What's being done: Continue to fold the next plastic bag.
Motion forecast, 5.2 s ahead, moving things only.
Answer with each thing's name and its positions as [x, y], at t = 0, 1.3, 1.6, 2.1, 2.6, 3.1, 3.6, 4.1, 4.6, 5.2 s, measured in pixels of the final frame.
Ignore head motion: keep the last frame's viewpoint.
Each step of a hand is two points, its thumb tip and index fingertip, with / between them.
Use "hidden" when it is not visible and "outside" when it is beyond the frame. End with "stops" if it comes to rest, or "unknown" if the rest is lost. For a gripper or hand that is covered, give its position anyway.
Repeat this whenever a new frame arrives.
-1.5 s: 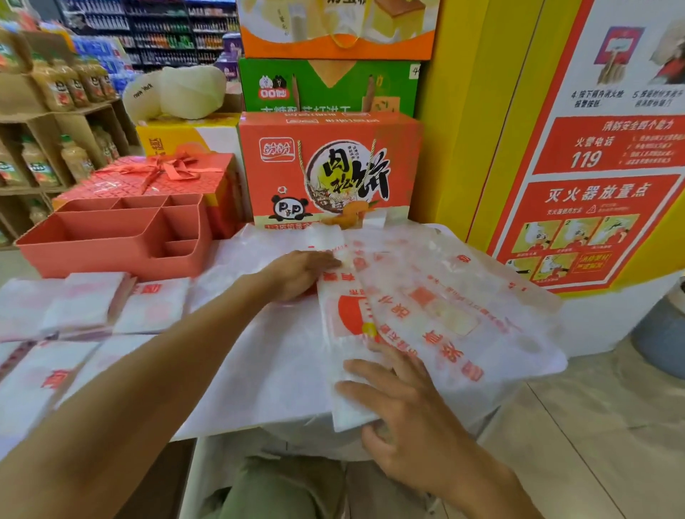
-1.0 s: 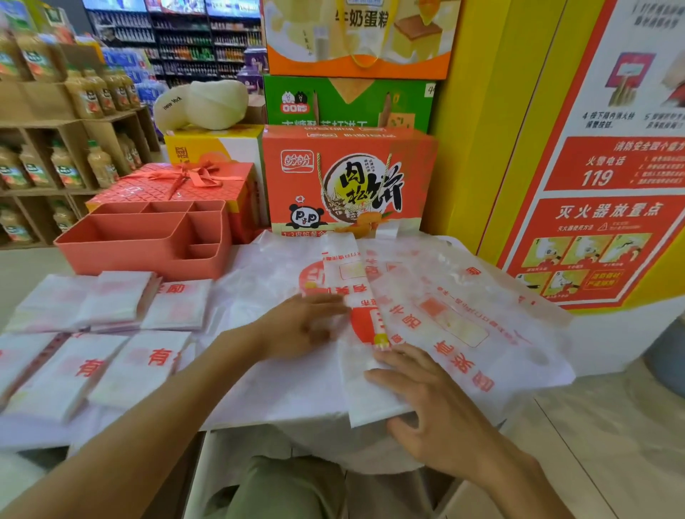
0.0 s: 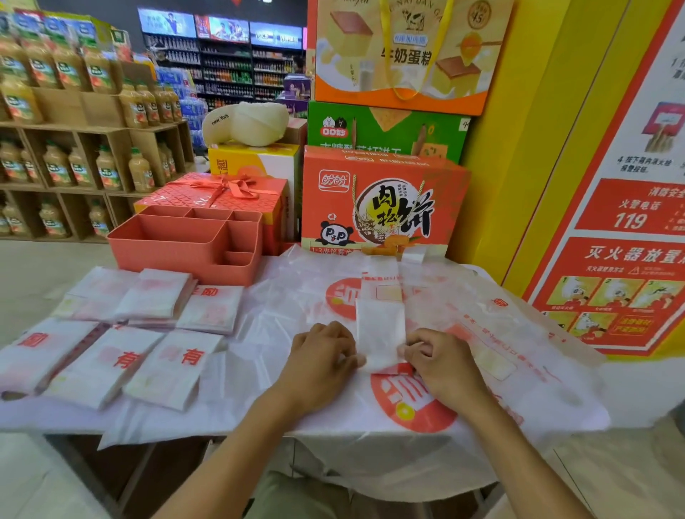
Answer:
white plastic bag with red print: [381, 321] [381, 332] [381, 327] [384, 327] [383, 334] [387, 340] [386, 351] [387, 353] [386, 346] [386, 335]
left hand: [360, 353]/[352, 366] [354, 352]/[369, 327] [356, 334]/[370, 331] [360, 348]/[368, 320] [362, 349]/[368, 306] [366, 351]/[372, 318] [371, 352]/[375, 323] [368, 351]/[377, 326] [366, 352]/[373, 340] [367, 346]/[351, 356]
right hand: [401, 343]/[399, 349] [415, 340]/[396, 332] [404, 354]/[387, 332] [405, 342]/[402, 353] [392, 356]/[403, 355] [394, 349]/[402, 316] [407, 345]/[401, 331] [405, 361]/[399, 328] [409, 361]/[392, 342] [403, 355]/[408, 361]

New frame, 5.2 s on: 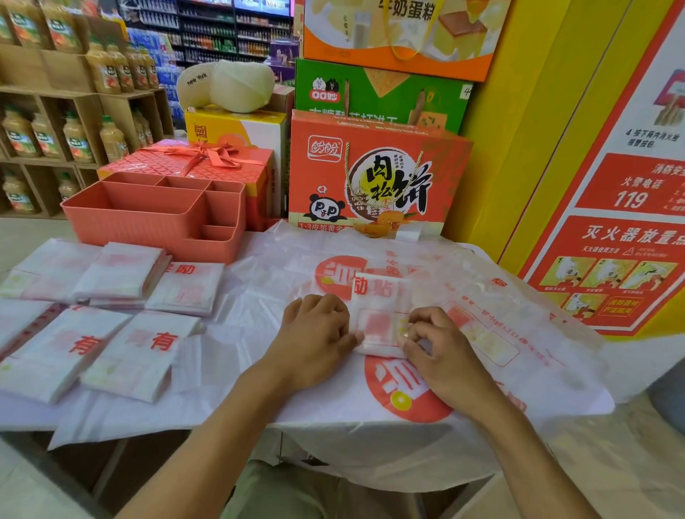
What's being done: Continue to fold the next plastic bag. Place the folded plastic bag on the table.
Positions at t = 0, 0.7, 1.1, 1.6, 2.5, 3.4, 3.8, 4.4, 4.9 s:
white plastic bag with red print: [381, 316] [378, 328] [379, 329] [355, 335] [273, 307] [164, 260] [197, 279] [184, 275] [184, 275]
white plastic bag with red print: [482, 351] [482, 351] [482, 351] [482, 351] [411, 347] [399, 318] [393, 315] [405, 322] [410, 336]
left hand: [360, 328]/[342, 338] [360, 332]/[364, 298] [366, 331]/[374, 299] [335, 330]/[347, 308] [238, 339]/[264, 291] [138, 284]/[163, 248] [199, 303]/[201, 270] [278, 320]/[286, 289] [364, 387]/[369, 334]
right hand: [399, 337]/[404, 343] [397, 337]/[396, 299] [396, 338]/[396, 299] [406, 339]/[403, 305] [400, 325]/[389, 301] [358, 315]/[368, 291] [347, 327]/[359, 290] [413, 356]/[422, 314] [419, 430]/[419, 347]

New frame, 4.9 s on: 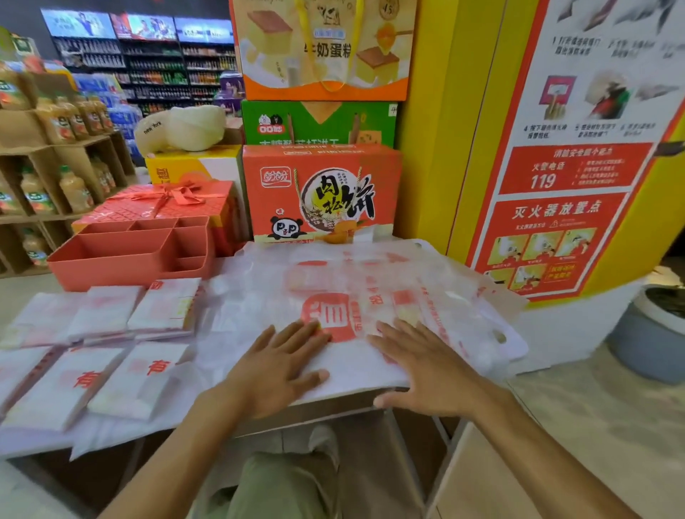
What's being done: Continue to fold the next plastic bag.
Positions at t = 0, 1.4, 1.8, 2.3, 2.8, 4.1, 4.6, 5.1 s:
white plastic bag with red print: [359, 321] [365, 320] [365, 326] [365, 338] [358, 331] [355, 343] [359, 355] [363, 314]
left hand: [325, 367]/[328, 327] [330, 350]/[341, 321] [344, 378]/[344, 336] [314, 373]/[325, 349] [309, 313]/[306, 306] [322, 373]/[319, 324] [305, 375]/[312, 348] [290, 312]/[297, 284]
right hand: [376, 395]/[370, 330] [470, 352]/[462, 321] [408, 381]/[407, 332] [444, 357]/[426, 335] [421, 308]/[415, 296] [407, 382]/[405, 321] [437, 353]/[431, 354] [458, 298]/[441, 289]

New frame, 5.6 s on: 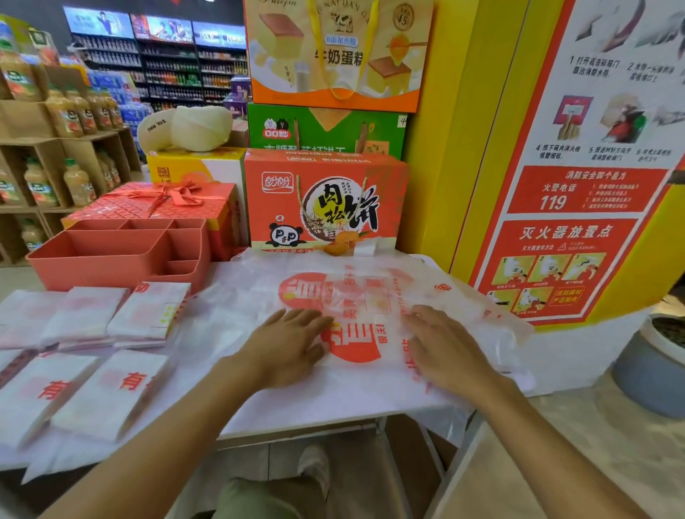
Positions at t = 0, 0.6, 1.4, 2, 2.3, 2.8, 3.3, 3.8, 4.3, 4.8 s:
white plastic bag with red print: [364, 342] [382, 339] [365, 342] [363, 341] [362, 342] [370, 342] [369, 342] [369, 343] [338, 259] [301, 321]
left hand: [328, 341]/[333, 312] [313, 357]/[314, 320] [283, 362]/[275, 323] [234, 354]/[262, 305] [208, 328]/[248, 309] [296, 342]/[323, 316] [310, 349]/[315, 340] [286, 357]/[305, 326] [273, 280]/[283, 263] [290, 404]/[296, 397]
right hand: [410, 335]/[400, 313] [395, 336]/[393, 309] [363, 342]/[367, 313] [362, 342]/[367, 314] [364, 344]/[369, 319] [367, 346]/[373, 326] [354, 363]/[366, 326] [356, 359]/[365, 330] [399, 251]/[402, 234] [321, 298]/[307, 289]

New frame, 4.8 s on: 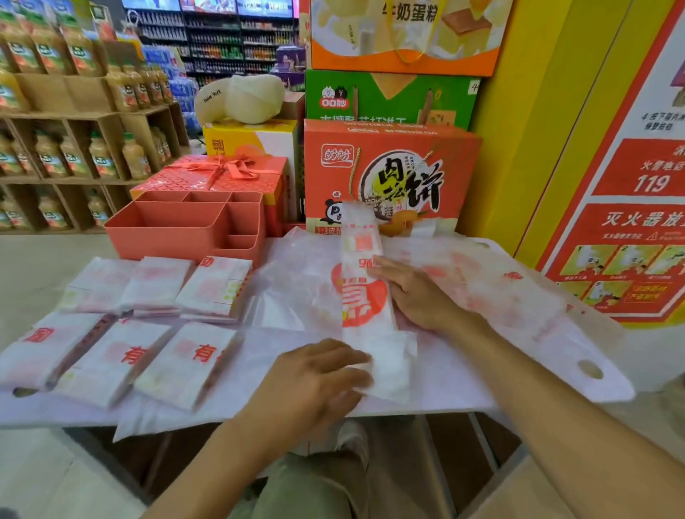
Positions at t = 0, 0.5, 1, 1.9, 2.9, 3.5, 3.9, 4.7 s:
left hand: [361, 391]/[366, 384] [361, 391]/[369, 359] [351, 374]/[361, 342] [345, 326]/[322, 337] [337, 318]/[346, 290] [336, 315]/[338, 318] [342, 312]/[323, 328] [329, 312]/[345, 295]
right hand: [384, 281]/[368, 270] [421, 342]/[405, 329] [391, 378]/[385, 324] [381, 323]/[386, 310] [369, 327]/[373, 289] [366, 323]/[371, 299] [378, 322]/[388, 336] [352, 342]/[376, 289]

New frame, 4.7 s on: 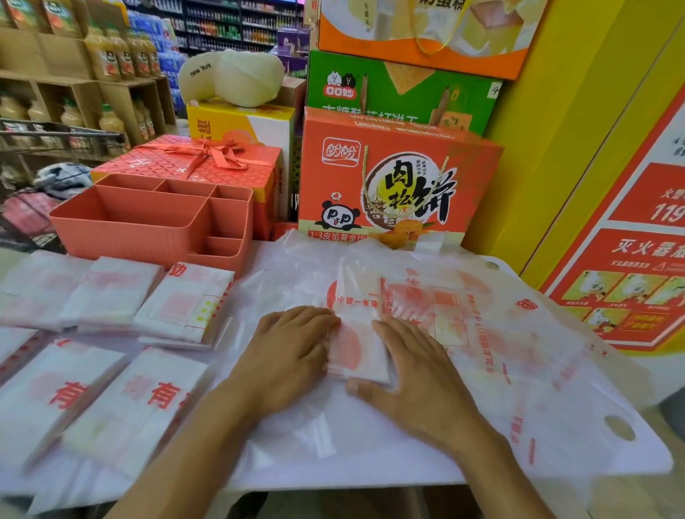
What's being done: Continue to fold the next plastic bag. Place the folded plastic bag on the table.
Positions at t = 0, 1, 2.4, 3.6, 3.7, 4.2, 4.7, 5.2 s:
white plastic bag with red print: [359, 337] [367, 337] [312, 362] outside outside outside outside outside
left hand: [322, 341]/[341, 318] [335, 354]/[343, 298] [329, 401]/[303, 347] outside outside outside outside/[2, 327] [11, 384]/outside
right hand: [349, 382]/[377, 313] [373, 354]/[388, 297] [424, 371]/[430, 329] [254, 385]/[281, 320] [254, 384]/[280, 322] [259, 375]/[280, 323] [254, 384]/[278, 324] [260, 374]/[278, 327]

